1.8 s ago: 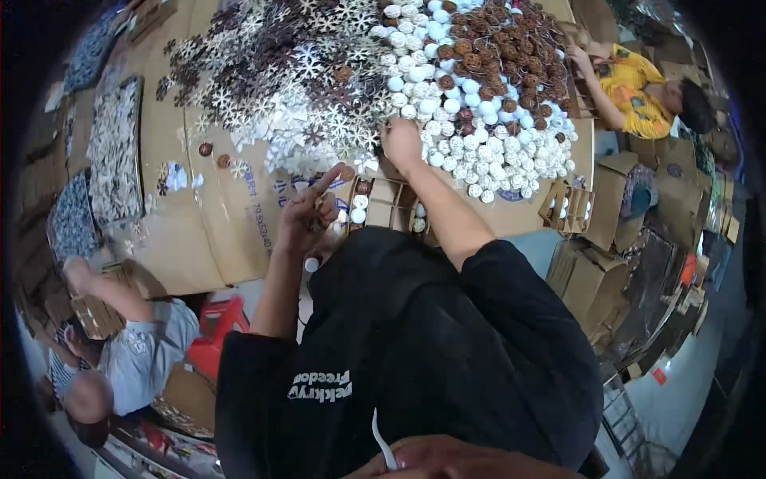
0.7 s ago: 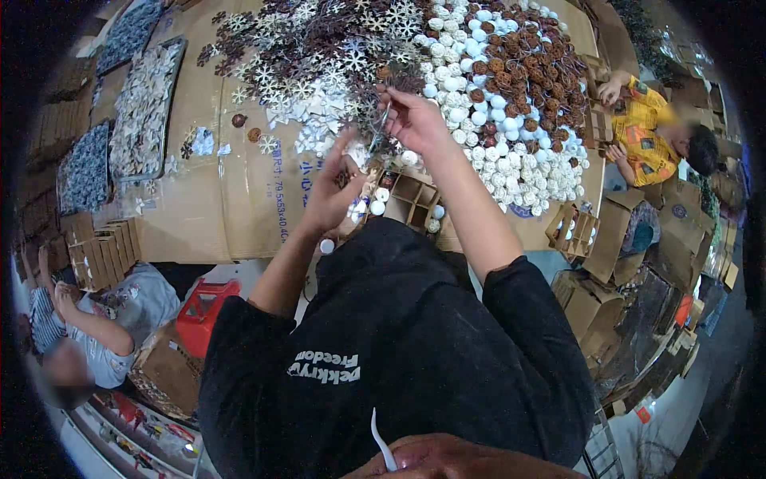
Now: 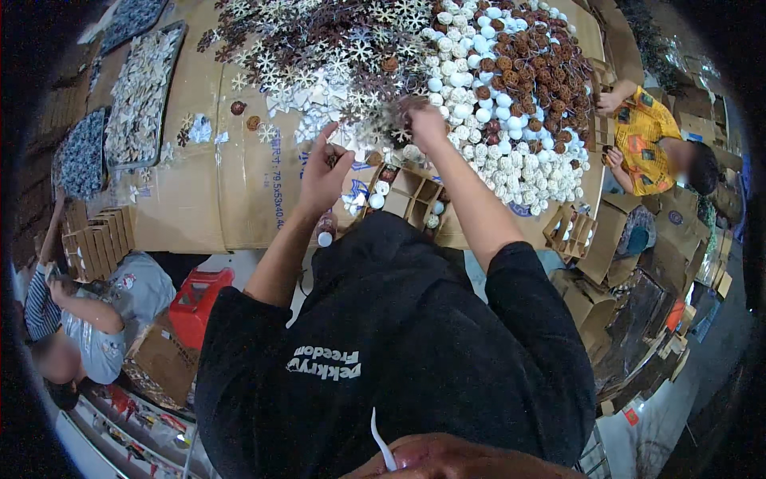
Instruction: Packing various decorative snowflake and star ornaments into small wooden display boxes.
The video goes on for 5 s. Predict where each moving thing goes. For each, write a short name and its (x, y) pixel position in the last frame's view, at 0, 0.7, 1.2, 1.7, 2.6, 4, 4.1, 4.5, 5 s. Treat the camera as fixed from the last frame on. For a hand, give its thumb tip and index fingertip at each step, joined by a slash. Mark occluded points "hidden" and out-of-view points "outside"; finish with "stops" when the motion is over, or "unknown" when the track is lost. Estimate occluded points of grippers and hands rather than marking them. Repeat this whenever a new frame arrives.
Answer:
small bunch of wooden snowflake ornaments: (332, 157) hidden hidden hidden (337, 166) (308, 253) (315, 243) (338, 223) (354, 109)
tangled clump of snowflake ornaments: (383, 117) (402, 132) (402, 132) (402, 132) hidden hidden hidden hidden hidden
left hand: (350, 160)/(334, 130) (271, 94)/(252, 92) (263, 84)/(259, 88) (249, 121)/(243, 126) (331, 181)/(329, 148) (315, 237)/(356, 163) (326, 231)/(367, 153) (339, 208)/(361, 211) (332, 81)/(347, 80)
right hand: (391, 113)/(394, 112) (450, 105)/(449, 103) (461, 185)/(459, 184) (434, 198)/(431, 200) (364, 126)/(358, 133) (370, 154)/(347, 131) (374, 173)/(346, 142) (379, 166)/(370, 167) (361, 118)/(368, 103)

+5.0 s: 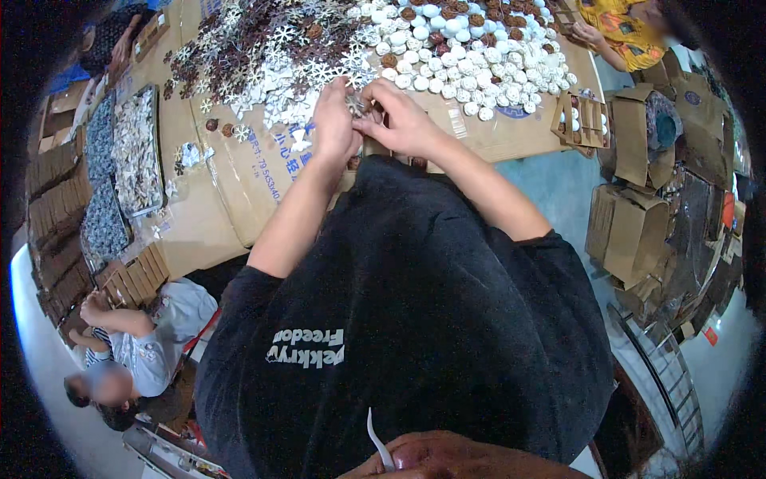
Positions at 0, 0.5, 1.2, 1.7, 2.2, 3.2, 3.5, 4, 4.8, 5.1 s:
wooden compartment box with ball ornaments: (388, 153) (391, 137) (395, 136) (398, 136) (389, 132) (212, 210) stops
wooden compartment box with ball ornaments: (584, 121) (584, 121) (584, 121) (584, 121) (584, 121) (600, 138) (573, 147) (393, 117) (387, 134) (409, 137)
small bunch of wooden snowflake ornaments: (357, 108) (387, 115) (381, 122) (382, 124) (374, 111) hidden hidden hidden hidden hidden
left hand: (335, 79)/(349, 78) (357, 143)/(347, 141) (356, 152)/(352, 148) (359, 153)/(354, 148) (351, 145)/(345, 138) (248, 174)/(250, 171) (307, 145)/(308, 137) (392, 157)/(389, 153) (360, 162)/(337, 141) (369, 162)/(356, 139)
right hand: (364, 117)/(370, 102) (388, 108)/(400, 106) (394, 116)/(397, 117) (387, 116)/(394, 115) (403, 98)/(405, 96) (595, 164)/(591, 162) (569, 180)/(570, 179) (429, 88)/(435, 86) (419, 127)/(431, 120) (447, 143)/(457, 134)

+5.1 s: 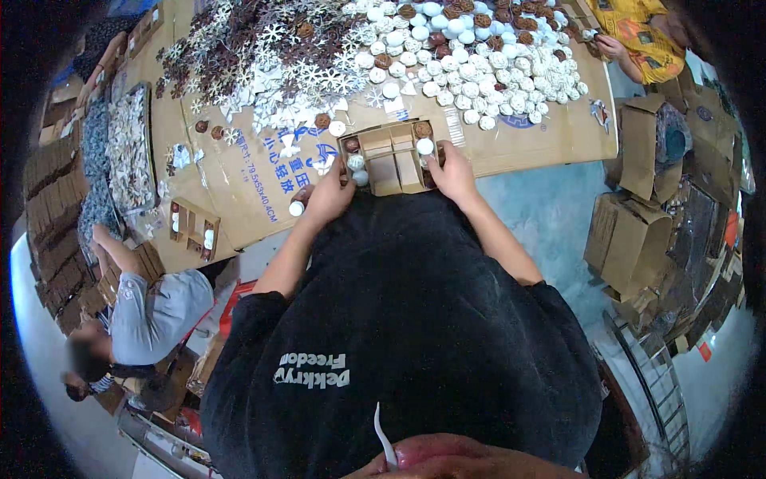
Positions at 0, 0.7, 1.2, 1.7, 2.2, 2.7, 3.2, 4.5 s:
wooden compartment box with ball ornaments: (389, 159) (382, 151) (375, 151) stops
small bunch of wooden snowflake ornaments: hidden hidden hidden hidden (319, 117) (325, 131) (334, 137) (311, 162)
left hand: (350, 178)/(336, 153) (283, 83)/(281, 88) (294, 88)/(281, 101) (291, 94)/(282, 105) (320, 118)/(314, 116) (334, 134)/(328, 133) (353, 146)/(345, 131) (308, 131)/(323, 110)
right hand: (429, 156)/(440, 146) (424, 128)/(440, 124) (410, 110)/(429, 98) (398, 103)/(413, 91) (340, 117)/(341, 103) (343, 132)/(342, 121) (349, 117)/(348, 120) (356, 110)/(362, 107)

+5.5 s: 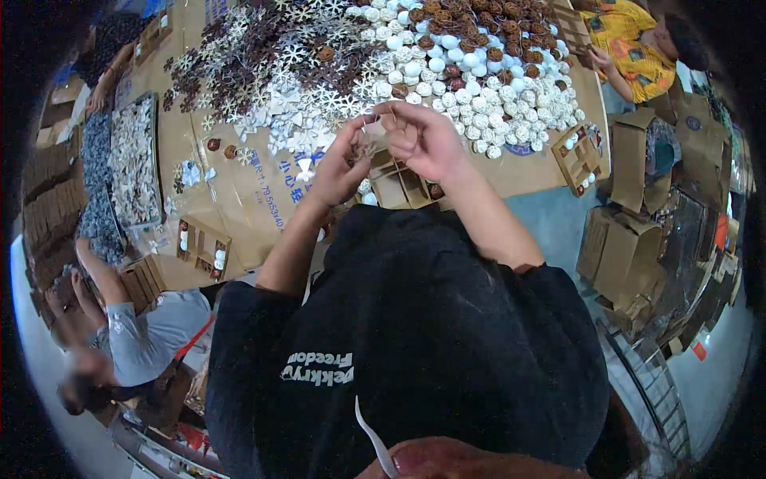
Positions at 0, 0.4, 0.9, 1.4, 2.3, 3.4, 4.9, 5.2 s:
small bunch of wooden snowflake ornaments: (365, 146) (367, 153) (328, 210) (311, 196) (369, 189) (363, 147) (374, 180) (371, 184)
left hand: (366, 160)/(368, 119) (363, 164)/(377, 140) (329, 211)/(330, 150) (315, 172)/(308, 138) (368, 180)/(375, 160) (368, 154)/(339, 114) (367, 179)/(380, 154) (363, 197)/(367, 166)
right hand: (396, 109)/(376, 114) (421, 110)/(383, 111) (378, 113)/(384, 110) (379, 109)/(376, 115) (381, 148)/(379, 146) (385, 124)/(380, 129) (398, 135)/(390, 141) (377, 138)/(372, 143)

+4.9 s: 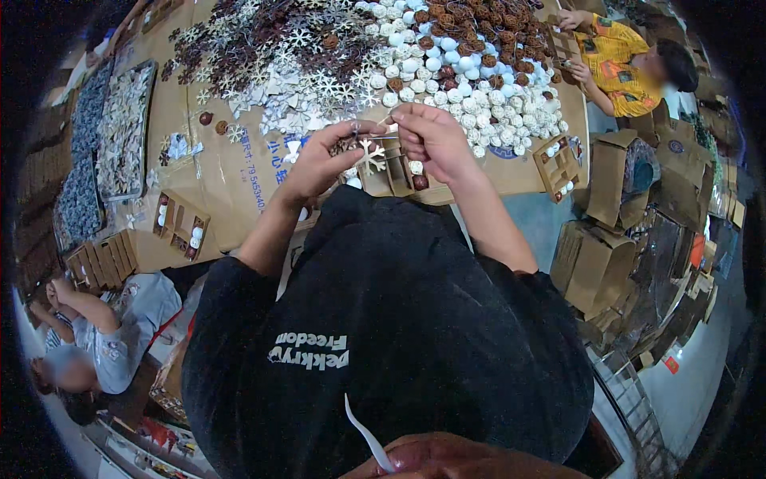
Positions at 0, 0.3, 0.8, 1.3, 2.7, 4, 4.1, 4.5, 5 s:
wooden compartment box with ball ornaments: (385, 168) (385, 168) (385, 168) (385, 168) (385, 168) (380, 166) (378, 164) (308, 138) (194, 180)
small bunch of wooden snowflake ornaments: (369, 156) (364, 161) (356, 172) (342, 159) (338, 193) hidden hidden hidden hidden
left hand: (362, 154)/(377, 132) (356, 172)/(363, 143) (354, 175)/(362, 139) (339, 156)/(342, 119) (341, 185)/(377, 136) (343, 182)/(335, 175) (339, 177)/(333, 171) (268, 176)/(267, 175) (284, 135)/(281, 136)
right hand: (397, 114)/(389, 119) (375, 118)/(369, 123) (358, 132)/(349, 139) (356, 144)/(340, 130) (359, 157)/(354, 163) (374, 144)/(375, 147) (368, 143)/(371, 144) (433, 125)/(443, 121) (401, 152)/(411, 154)

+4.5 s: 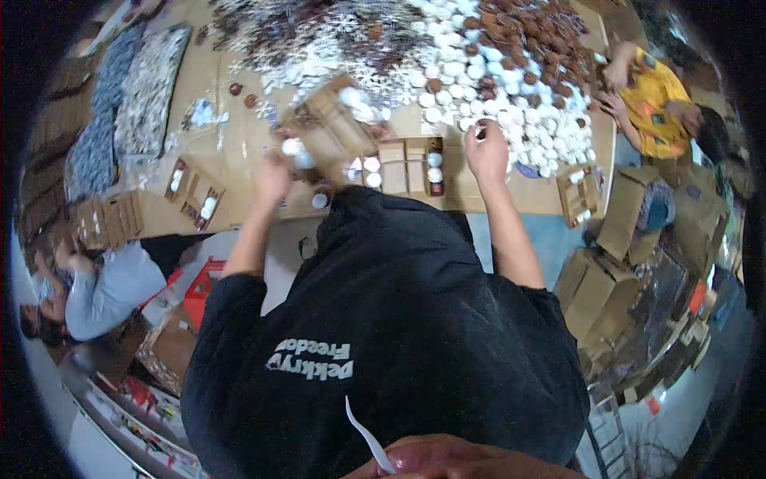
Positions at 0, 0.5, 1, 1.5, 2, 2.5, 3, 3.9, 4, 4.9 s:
wooden compartment box with ball ornaments: (333, 127) (207, 158) stops
small bunch of wooden snowflake ornaments: hidden hidden hidden (373, 119) (380, 154) (382, 162) (388, 135) (390, 154) (395, 158) (360, 128)
left hand: (286, 161)/(284, 160) (307, 120)/(303, 122) (345, 84)/(336, 84) (365, 106)/(374, 102) (378, 141)/(379, 117) (387, 158)/(389, 118) (383, 147)/(379, 102) (390, 170)/(400, 131) (386, 174)/(398, 131) (368, 125)/(377, 120)
right hand: (463, 130)/(473, 127) (425, 152)/(435, 155) (429, 143)/(441, 148) (386, 114)/(384, 103) (413, 122)/(404, 124) (421, 136)/(408, 138) (401, 149)/(409, 136) (393, 137)/(393, 137) (399, 127)/(396, 133) (396, 128)/(388, 108)

